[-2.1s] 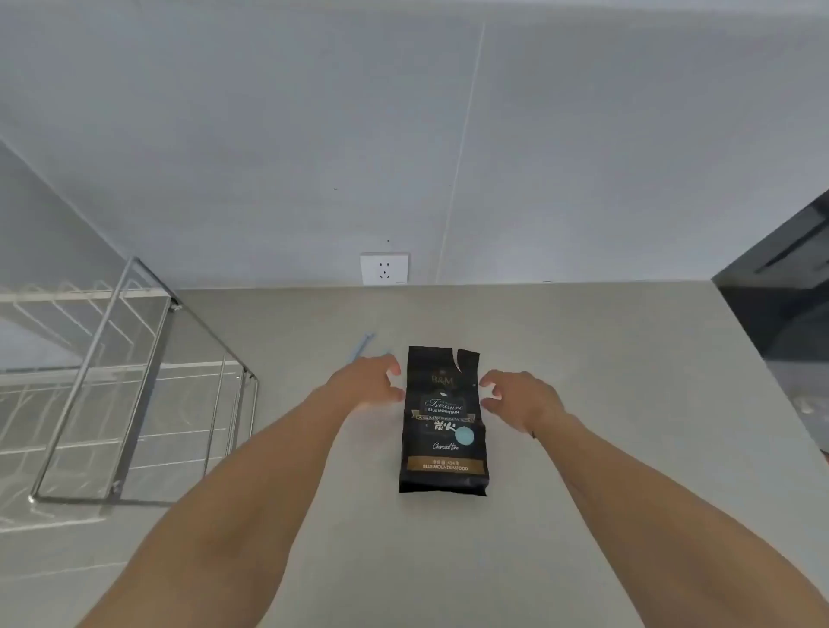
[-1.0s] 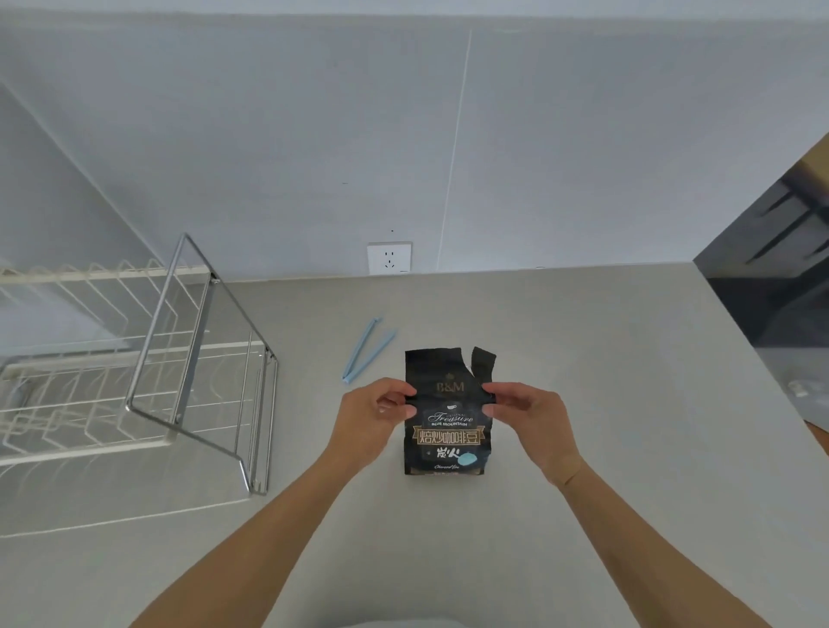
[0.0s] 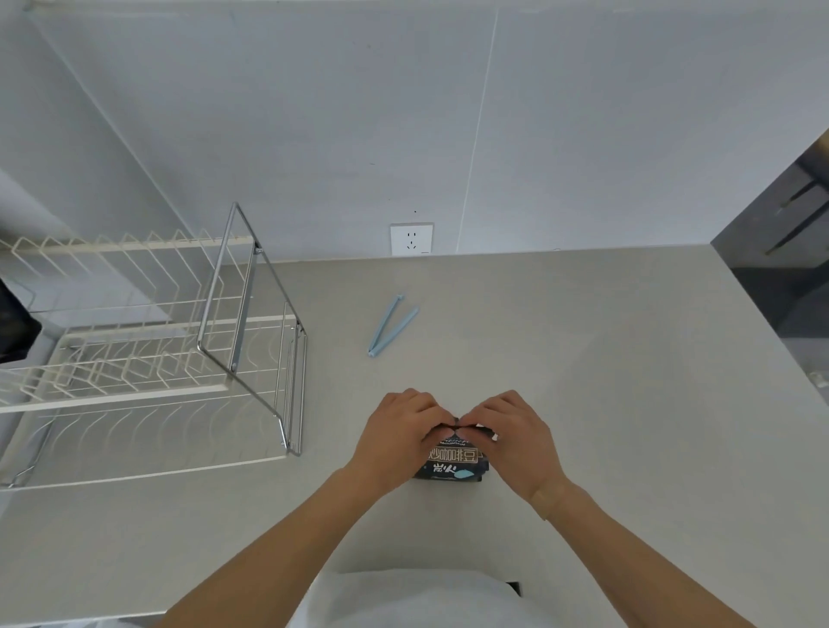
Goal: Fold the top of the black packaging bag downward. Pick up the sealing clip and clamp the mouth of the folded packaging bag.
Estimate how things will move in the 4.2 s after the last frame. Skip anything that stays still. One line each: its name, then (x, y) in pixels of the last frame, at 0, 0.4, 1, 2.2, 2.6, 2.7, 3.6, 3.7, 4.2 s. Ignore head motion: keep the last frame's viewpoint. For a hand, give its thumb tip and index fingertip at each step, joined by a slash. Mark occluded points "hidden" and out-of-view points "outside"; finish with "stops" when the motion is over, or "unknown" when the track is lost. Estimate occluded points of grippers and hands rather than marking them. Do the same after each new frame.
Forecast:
light blue sealing clip: (391, 325) (391, 325) (391, 325) (395, 346) (436, 413) (444, 414) (462, 428) stops
left hand: (449, 425)/(449, 418) (443, 422)/(412, 426) (401, 435)/(401, 427) (371, 380)/(374, 371) (391, 436)/(398, 424) (397, 433)/(401, 422) (445, 437)/(449, 405) (454, 435)/(458, 405) (455, 428)/(458, 413)
right hand: (463, 429)/(462, 425) (463, 431)/(484, 437) (468, 451)/(465, 428) (467, 441)/(467, 424) (467, 440)/(467, 424) (466, 441)/(467, 426) (468, 443)/(471, 423) (467, 441)/(473, 422) (499, 439)/(504, 418)

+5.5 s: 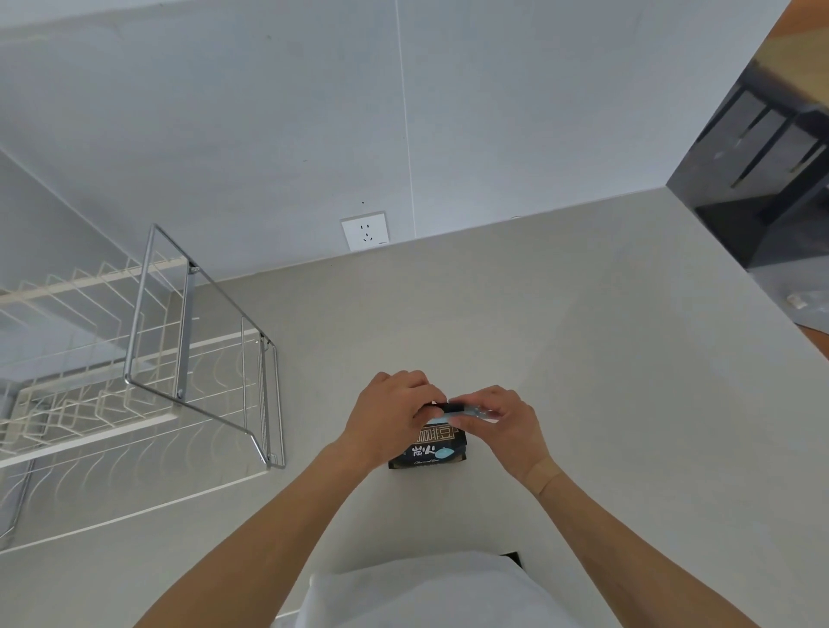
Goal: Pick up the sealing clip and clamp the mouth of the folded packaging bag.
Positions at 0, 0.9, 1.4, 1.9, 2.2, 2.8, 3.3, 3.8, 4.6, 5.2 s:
small black coffee bag: (431, 439) (436, 444) (410, 446) (406, 450) (408, 451) (410, 450) (408, 452) (408, 449) (407, 450) (442, 442)
light blue sealing clip: (451, 414) (442, 432) (395, 426) (398, 432) (401, 434) (402, 438) (406, 441) (400, 437) (404, 442) (449, 427)
left hand: (437, 400)/(443, 397) (431, 418)/(437, 407) (389, 428)/(387, 414) (394, 430)/(389, 422) (395, 433)/(391, 422) (388, 437)/(387, 429) (398, 434)/(392, 430) (384, 440)/(381, 428) (390, 448)/(385, 444) (433, 419)/(440, 414)
right hand: (451, 416)/(450, 401) (450, 432)/(454, 418) (394, 422)/(390, 410) (397, 421)/(395, 421) (400, 422)/(398, 424) (404, 422)/(399, 427) (396, 429)/(394, 429) (398, 428)/(399, 423) (405, 434)/(402, 433) (456, 439)/(451, 416)

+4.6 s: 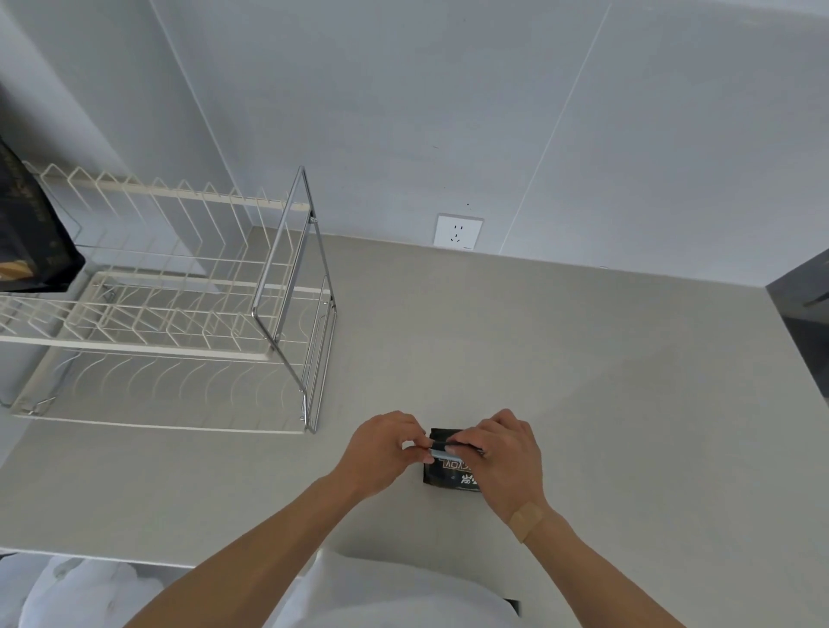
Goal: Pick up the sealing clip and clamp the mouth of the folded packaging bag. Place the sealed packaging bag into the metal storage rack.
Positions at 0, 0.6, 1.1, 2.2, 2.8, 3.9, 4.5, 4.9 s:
small black coffee bag: (449, 464) (487, 469) (470, 463) (501, 436) (514, 317) (78, 170) (139, 256) (112, 256)
light blue sealing clip: (448, 454) (499, 457) (478, 456) (515, 423) (542, 287) (93, 147) (150, 240) (123, 239)
left hand: (432, 455)/(427, 449) (487, 443)/(493, 440) (458, 474)/(461, 409) (470, 481)/(461, 405) (441, 385)/(437, 296) (32, 225)/(35, 158) (90, 292)/(96, 225) (43, 249)/(62, 182)
right hand: (452, 447)/(451, 446) (501, 470)/(505, 447) (488, 501)/(502, 437) (529, 489)/(548, 423) (554, 405)/(590, 309) (102, 226)/(145, 158) (161, 293)/(196, 236) (141, 290)/(183, 231)

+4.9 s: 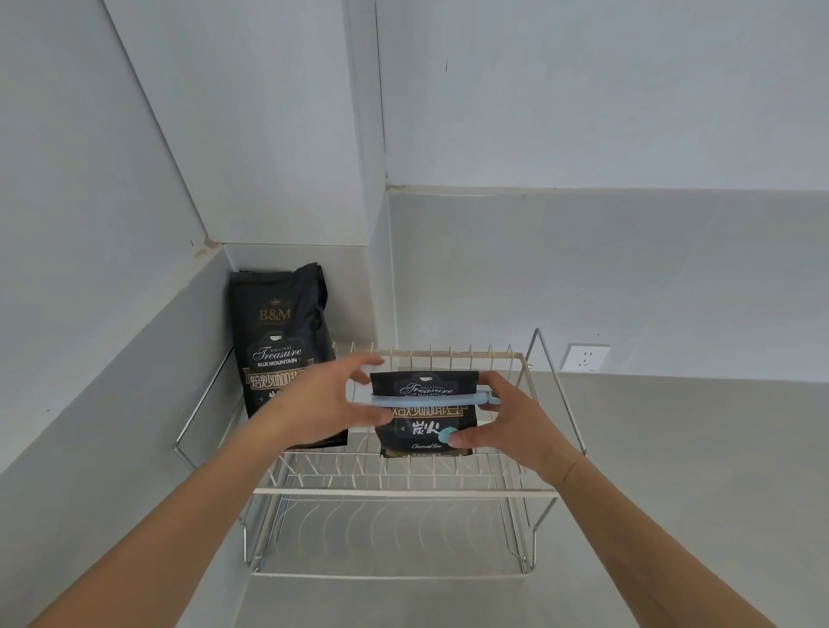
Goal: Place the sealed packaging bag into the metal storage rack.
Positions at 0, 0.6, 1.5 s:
small black coffee bag: (425, 413) (424, 409) (416, 379)
light blue sealing clip: (433, 399) (431, 393) (423, 365)
left hand: (390, 414)/(390, 360) (405, 358)/(411, 357) (395, 347)/(402, 335)
right hand: (447, 441)/(462, 387) (445, 433)/(459, 381) (433, 403)/(450, 360)

